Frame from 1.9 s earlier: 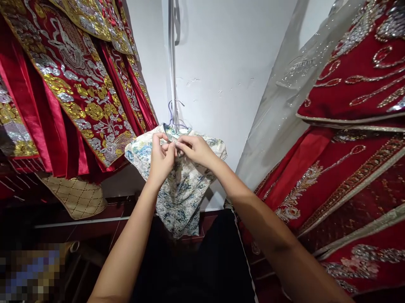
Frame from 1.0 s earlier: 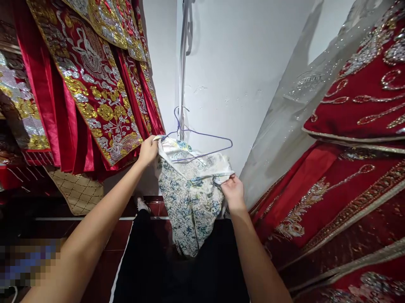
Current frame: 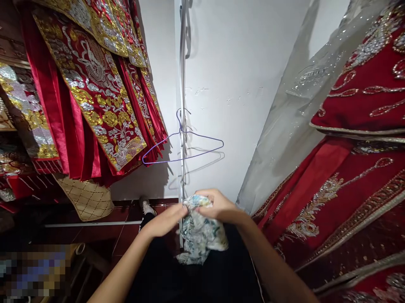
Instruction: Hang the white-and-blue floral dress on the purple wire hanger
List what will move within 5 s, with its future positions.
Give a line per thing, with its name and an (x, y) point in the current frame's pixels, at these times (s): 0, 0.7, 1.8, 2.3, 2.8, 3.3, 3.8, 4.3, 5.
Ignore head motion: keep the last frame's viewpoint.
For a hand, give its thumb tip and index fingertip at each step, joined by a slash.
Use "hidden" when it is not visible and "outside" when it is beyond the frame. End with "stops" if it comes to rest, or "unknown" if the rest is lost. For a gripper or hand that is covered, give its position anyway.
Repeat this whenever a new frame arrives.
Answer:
white-and-blue floral dress: (201, 230) (185, 200) (188, 195) (190, 189) (184, 186) (194, 170) (159, 219) (187, 185) (180, 184)
purple wire hanger: (183, 146) (183, 146) (190, 140) (186, 138) (185, 137) (180, 136) (163, 176) (199, 141) (186, 144)
left hand: (189, 208)/(198, 207) (153, 202)/(152, 201) (154, 150)/(153, 153) (145, 144)/(146, 136) (147, 147)/(144, 152) (157, 147)/(155, 146) (170, 155)/(169, 152) (159, 169)/(169, 173) (183, 199)/(183, 193)
right hand: (198, 212)/(194, 209) (202, 159)/(202, 161) (223, 148)/(223, 137) (228, 144)/(227, 144) (222, 148)/(211, 152) (224, 110)/(215, 119) (193, 184)/(189, 153) (217, 153)/(221, 136) (191, 194)/(189, 203)

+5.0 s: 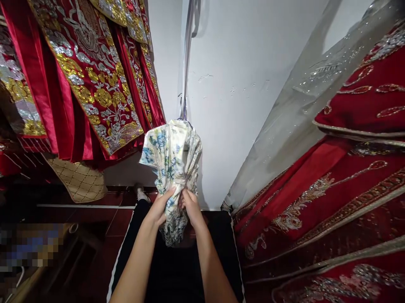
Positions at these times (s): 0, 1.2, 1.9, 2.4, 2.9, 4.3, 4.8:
white-and-blue floral dress: (175, 174) (180, 175) (179, 178) (180, 173) (189, 218) (173, 179) (191, 178)
left hand: (176, 189)/(178, 184) (186, 202)/(184, 208) (186, 134)/(184, 137) (140, 164)/(140, 167) (195, 184)/(196, 185) (155, 132)/(162, 130) (155, 125)/(156, 122)
right hand: (185, 185)/(183, 193) (188, 155)/(188, 159) (186, 139)/(185, 145) (185, 183)/(182, 189) (202, 182)/(187, 184) (205, 155)/(202, 145) (224, 137)/(223, 144)

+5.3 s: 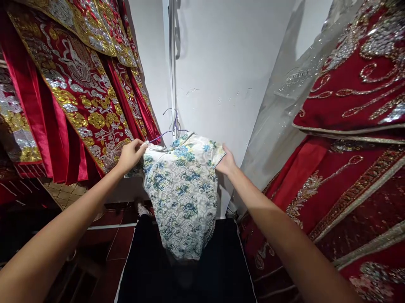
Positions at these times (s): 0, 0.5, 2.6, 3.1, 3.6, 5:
white-and-blue floral dress: (183, 192) (192, 176) (167, 173) (173, 191) (169, 189) (178, 182)
purple wire hanger: (177, 141) (186, 130) (167, 125) (164, 146) stops
left hand: (148, 145)/(147, 147) (157, 133)/(158, 132) (157, 176)/(154, 171) unknown
right hand: (221, 138)/(211, 140) (241, 126)/(231, 126) (194, 138)/(196, 131) (188, 173)/(192, 166) (186, 194)/(187, 204) (185, 160)/(188, 167)

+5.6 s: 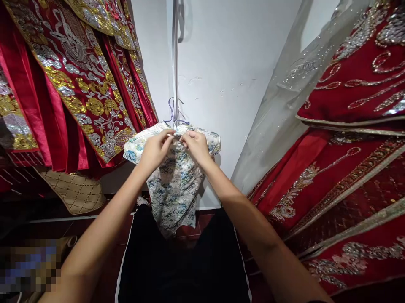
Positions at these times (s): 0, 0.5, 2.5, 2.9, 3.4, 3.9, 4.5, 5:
white-and-blue floral dress: (175, 178) (165, 170) (172, 191) (171, 187) (187, 172) (180, 180) (180, 174) (179, 191)
purple wire hanger: (173, 128) (173, 128) (173, 128) (186, 137) (179, 125) (176, 130) (177, 118) (167, 146)
left hand: (174, 141)/(176, 138) (117, 145)/(120, 146) (135, 161)/(135, 162) (143, 144)/(150, 138) (134, 131)/(134, 125) (155, 141)/(152, 135) (144, 138)/(137, 127) (151, 142)/(149, 140)
right hand: (183, 137)/(183, 143) (178, 170)/(178, 174) (191, 162)/(188, 162) (195, 160)/(189, 145) (215, 131)/(217, 135) (195, 138)/(189, 140) (218, 110)/(211, 123) (204, 139)/(202, 152)

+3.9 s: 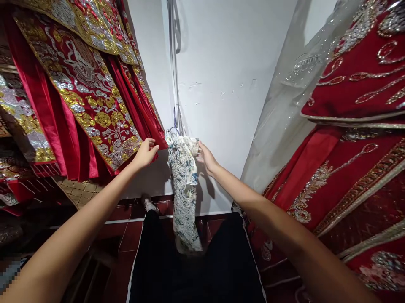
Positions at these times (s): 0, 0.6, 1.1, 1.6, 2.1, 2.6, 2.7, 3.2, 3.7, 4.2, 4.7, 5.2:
white-and-blue floral dress: (184, 185) (183, 179) (183, 196) (165, 224) (192, 195) (186, 190) (184, 188) (199, 178) (198, 171) (184, 175) (190, 183) (195, 175)
purple wire hanger: (176, 136) (175, 126) (168, 153) (168, 167) (183, 150) (181, 142) stops
left hand: (159, 147)/(156, 142) (147, 145)/(141, 135) (155, 149)/(153, 147) (174, 162)/(180, 160) (148, 141)/(148, 128) (173, 172)/(173, 176) (172, 172)/(174, 177) (189, 188)/(189, 194) (192, 197)/(191, 204) (190, 194)/(189, 187) (188, 163)/(176, 165) (188, 145)/(182, 145)
right hand: (197, 142)/(192, 144) (217, 114)/(212, 127) (205, 144)/(205, 156) (209, 179)/(202, 153) (229, 148)/(225, 150) (218, 150)/(211, 152) (218, 153)/(212, 154) (232, 162)/(235, 160) (192, 202)/(195, 196) (190, 198)/(196, 202) (192, 195)/(198, 202) (200, 189)/(204, 191)

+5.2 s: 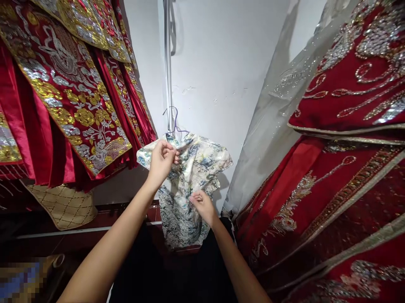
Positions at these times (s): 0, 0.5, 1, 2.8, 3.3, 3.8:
white-and-blue floral dress: (185, 181) (173, 186) (175, 192) (169, 228) (137, 227) (162, 219)
left hand: (178, 149)/(172, 149) (173, 151)/(165, 145) (177, 161)/(174, 149) (176, 199)/(177, 195) (128, 208)/(133, 205) (120, 179)/(124, 181)
right hand: (189, 195)/(193, 197) (178, 148)/(177, 151) (185, 138)/(184, 141) (171, 204)/(168, 198) (163, 218)/(170, 223) (173, 211)/(174, 206)

